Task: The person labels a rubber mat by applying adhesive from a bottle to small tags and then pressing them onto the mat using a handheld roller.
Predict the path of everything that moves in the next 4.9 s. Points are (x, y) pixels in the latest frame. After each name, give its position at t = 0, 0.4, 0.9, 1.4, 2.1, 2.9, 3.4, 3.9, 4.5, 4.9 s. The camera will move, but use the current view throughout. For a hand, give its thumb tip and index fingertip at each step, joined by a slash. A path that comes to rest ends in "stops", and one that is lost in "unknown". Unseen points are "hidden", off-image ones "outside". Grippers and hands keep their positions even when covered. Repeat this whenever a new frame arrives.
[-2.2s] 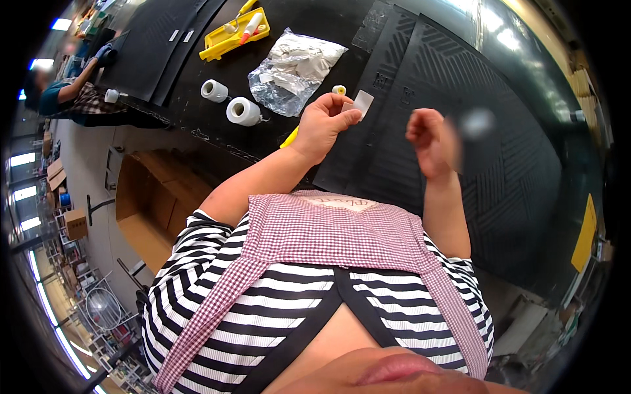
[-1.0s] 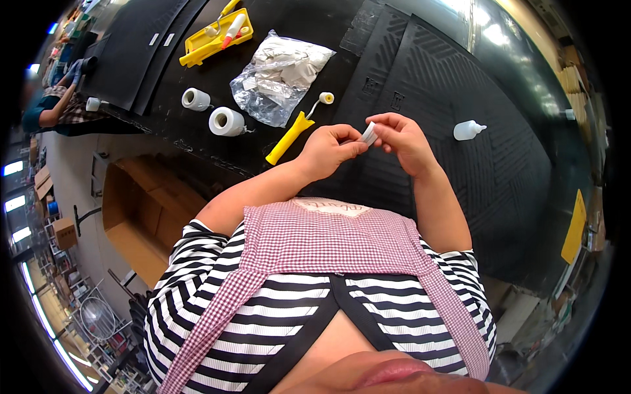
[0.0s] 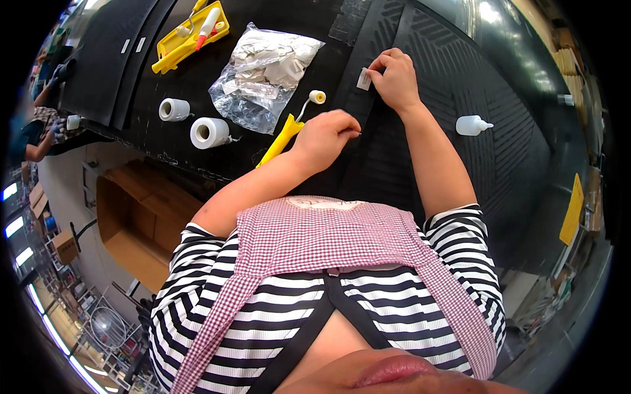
yellow-handled roller: (292, 127) (292, 127) (292, 127) (296, 120) (358, 133) (371, 102) (371, 113) (373, 106) (376, 109) (366, 108)
left hand: (354, 133)/(355, 130) (355, 115)/(357, 111) (357, 110)/(360, 104) (312, 145)/(313, 141) (342, 155)/(342, 155) (328, 168)/(329, 165) stops
right hand: (371, 71)/(374, 69) (369, 71)/(374, 69) (370, 68)/(376, 59) (372, 140)/(374, 138) (338, 173)/(368, 144) (361, 116)/(376, 98) (364, 129)/(378, 108) (364, 124)/(378, 104) (373, 129)/(384, 106) (358, 124)/(372, 103)

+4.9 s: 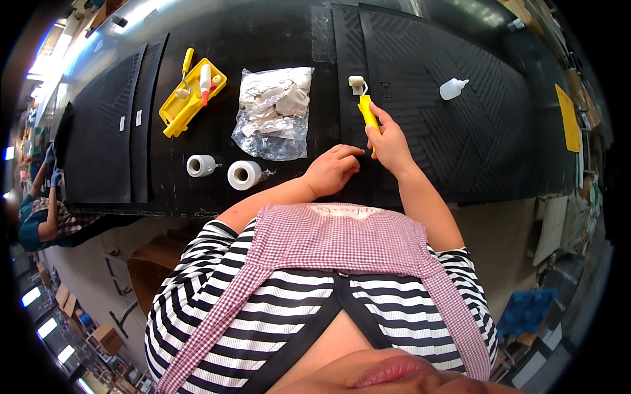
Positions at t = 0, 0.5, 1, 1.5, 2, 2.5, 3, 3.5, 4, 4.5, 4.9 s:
small white label: hidden hidden hidden hidden hidden hidden (377, 129) (411, 126) (408, 127) stops
yellow-handled roller: (367, 110) (372, 113) (368, 116) (370, 123) (367, 97) (411, 120) (424, 119) (419, 99) (410, 89) stops
left hand: (356, 172)/(356, 169) (356, 171)/(356, 168) (356, 171)/(356, 169) (356, 170)/(357, 168) (355, 170)/(355, 168) (356, 170)/(356, 167) (374, 116)/(374, 115) (403, 133)/(403, 129) (407, 130)/(403, 130) (400, 121)/(392, 119) (402, 124)/(396, 119)
right hand: (368, 125)/(371, 104) (376, 133)/(377, 110) (370, 138)/(372, 118) (371, 147)/(375, 126) (370, 112)/(372, 92) (410, 142)/(414, 119) (410, 141)/(408, 131) (416, 117)/(410, 121) (401, 114)/(401, 113) (404, 118)/(403, 112) (405, 118)/(407, 116)

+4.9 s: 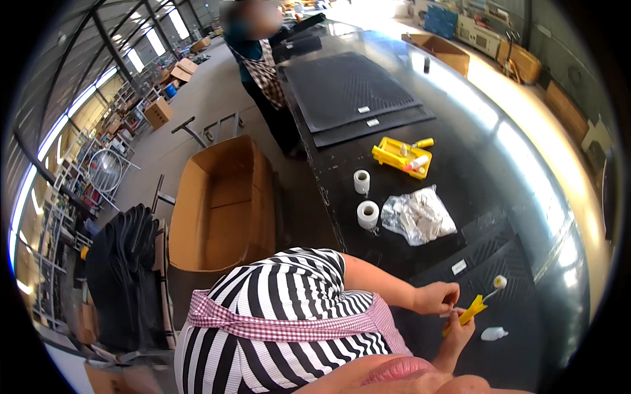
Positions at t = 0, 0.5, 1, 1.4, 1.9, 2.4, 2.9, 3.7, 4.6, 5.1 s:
small white label: (450, 312) (468, 300) (447, 297) (449, 317) (458, 295) (467, 288) stops
yellow-handled roller: (476, 307) (493, 292) (475, 290) (478, 311) (477, 281) (478, 272) (477, 270) (473, 308) (462, 302) (457, 306)
left hand: (450, 309)/(452, 303) (457, 308)/(456, 297) (438, 302)/(438, 298) (431, 314)/(430, 310) (441, 301)/(444, 299) (450, 297)/(458, 295) (454, 296)/(461, 293) (438, 304)/(449, 299) (412, 314)/(425, 313) (412, 315)/(424, 313)
right hand: (456, 311)/(458, 311) (469, 295)/(471, 295) (453, 297)/(455, 296) (456, 317)/(456, 317) (465, 293)/(467, 294) (472, 285)/(475, 284) (472, 283)/(476, 283) (455, 319)/(467, 313) (455, 310)/(469, 301) (446, 315)/(461, 306)

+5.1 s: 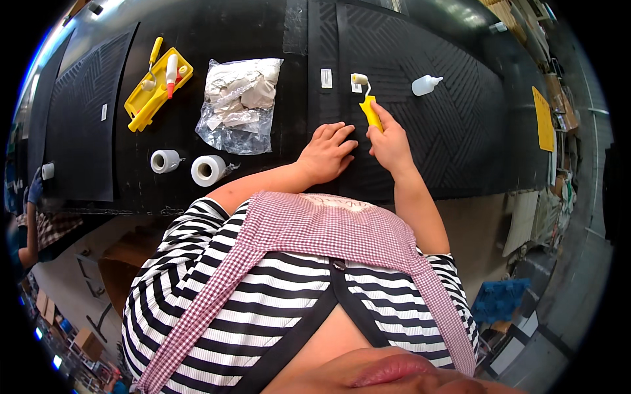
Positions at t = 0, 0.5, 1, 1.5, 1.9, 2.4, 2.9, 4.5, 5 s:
yellow-handled roller: (370, 108) (365, 101) (369, 115) (366, 124) (367, 122) (367, 122) (366, 119) (367, 115) (365, 123)
right hand: (374, 126)/(373, 103) (368, 116)/(368, 94) (371, 131)/(372, 109) (367, 143)/(369, 120) (367, 139)/(369, 117) (369, 140)/(370, 116) (367, 137)/(368, 115) (367, 133)/(369, 109) (363, 143)/(367, 117)

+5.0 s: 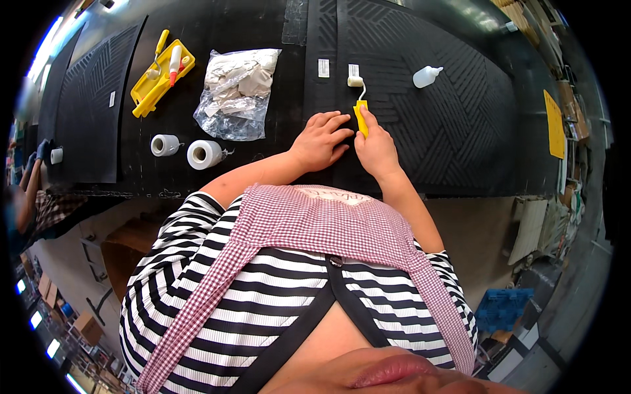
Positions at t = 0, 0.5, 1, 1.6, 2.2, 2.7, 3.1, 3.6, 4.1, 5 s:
yellow-handled roller: (361, 112) (343, 110) (292, 114) (282, 116) stops
small white glue bottle: (426, 77) (426, 77) (426, 77) (426, 77) (417, 75) (365, 80) (237, 139) (233, 156) stops
black patterned rubber mat: (423, 101) (423, 101) (423, 101) (423, 101) (423, 101) (423, 101) (423, 101) (423, 101) (444, 116) (431, 109)
right hand: (360, 134)/(365, 108) (354, 127)/(348, 105) (281, 133)/(294, 112) (421, 112)/(434, 107) (409, 84)/(425, 71) (351, 84)/(353, 70) (244, 138)/(237, 125) (339, 103)/(336, 83) (448, 197)/(445, 200) (426, 186)/(415, 189)

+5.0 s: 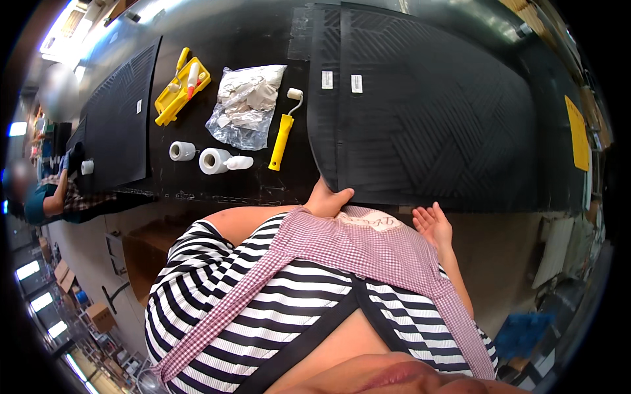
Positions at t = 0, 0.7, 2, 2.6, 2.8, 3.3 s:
black patterned rubber mat: (432, 115) (447, 60) outside stops
black patterned rubber mat: (323, 109) (314, 11) (109, 38) hidden hidden hidden
left hand: (357, 190)/(347, 172) (337, 31)/(331, 21) (173, 112)/(173, 98) (253, 197)/(258, 197) (268, 223)/(271, 223) (257, 274)/(258, 268)
right hand: (437, 201)/(426, 205) (477, 160)/(469, 155) (338, 56)/(334, 49) (333, 143)/(324, 132) (297, 161)/(287, 138) (282, 150)/(279, 131)

